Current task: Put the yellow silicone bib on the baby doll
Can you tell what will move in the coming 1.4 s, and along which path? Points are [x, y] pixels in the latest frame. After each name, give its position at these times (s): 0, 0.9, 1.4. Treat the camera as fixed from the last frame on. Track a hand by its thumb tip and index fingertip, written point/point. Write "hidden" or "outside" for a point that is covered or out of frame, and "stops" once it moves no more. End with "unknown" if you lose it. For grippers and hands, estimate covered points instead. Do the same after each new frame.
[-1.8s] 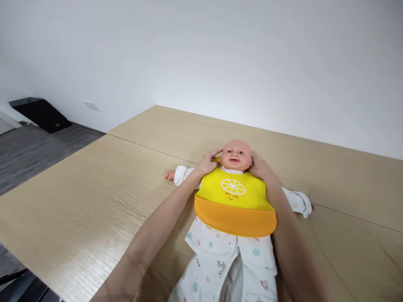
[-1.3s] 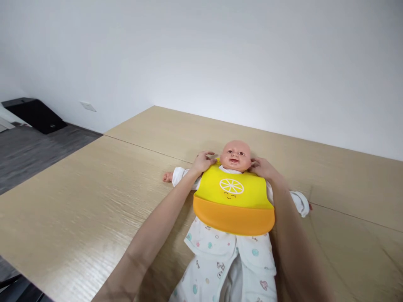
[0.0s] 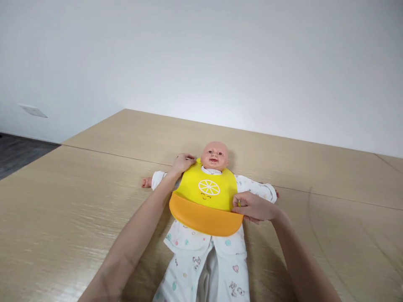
left hand: [196, 161]/[196, 161] [183, 173]/[185, 170] [183, 175]/[184, 171]
right hand: [233, 209]/[237, 210] [240, 207]/[239, 209] [249, 200]/[245, 193]

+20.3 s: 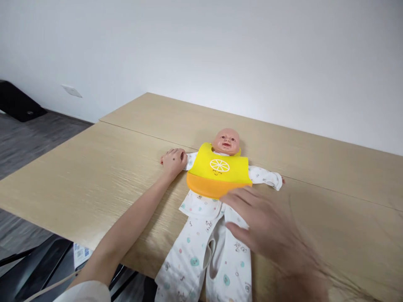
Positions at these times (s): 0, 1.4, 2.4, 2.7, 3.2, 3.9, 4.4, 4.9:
yellow silicone bib with orange pocket: [219, 174] [220, 178] [220, 180] [220, 179] [225, 183] [226, 181] stops
left hand: [183, 155]/[185, 156] [195, 156]/[197, 153] [207, 148]/[206, 142] [204, 143]/[206, 139] [209, 141]/[216, 142] [207, 147]/[213, 147] [209, 146]/[216, 147] [207, 144]/[213, 146]
right hand: [225, 214]/[219, 205] [230, 203]/[224, 201] [244, 157]/[246, 155] [239, 158]/[236, 157] [246, 170]/[238, 159] [248, 160]/[245, 151] [252, 156]/[248, 147] [265, 153]/[269, 145]

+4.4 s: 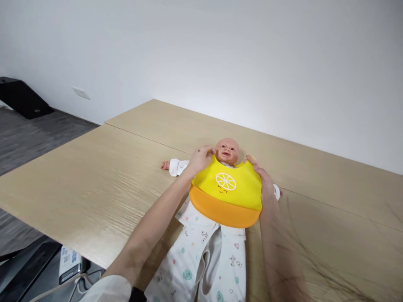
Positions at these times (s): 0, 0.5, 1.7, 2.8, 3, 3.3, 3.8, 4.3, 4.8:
yellow silicone bib with orange pocket: [225, 191] [224, 189] [221, 190] [219, 188] [220, 188] [219, 189] [219, 190] [220, 186] [219, 186]
right hand: [251, 167]/[247, 158] [263, 165]/[267, 157] [243, 166]/[250, 160] unknown

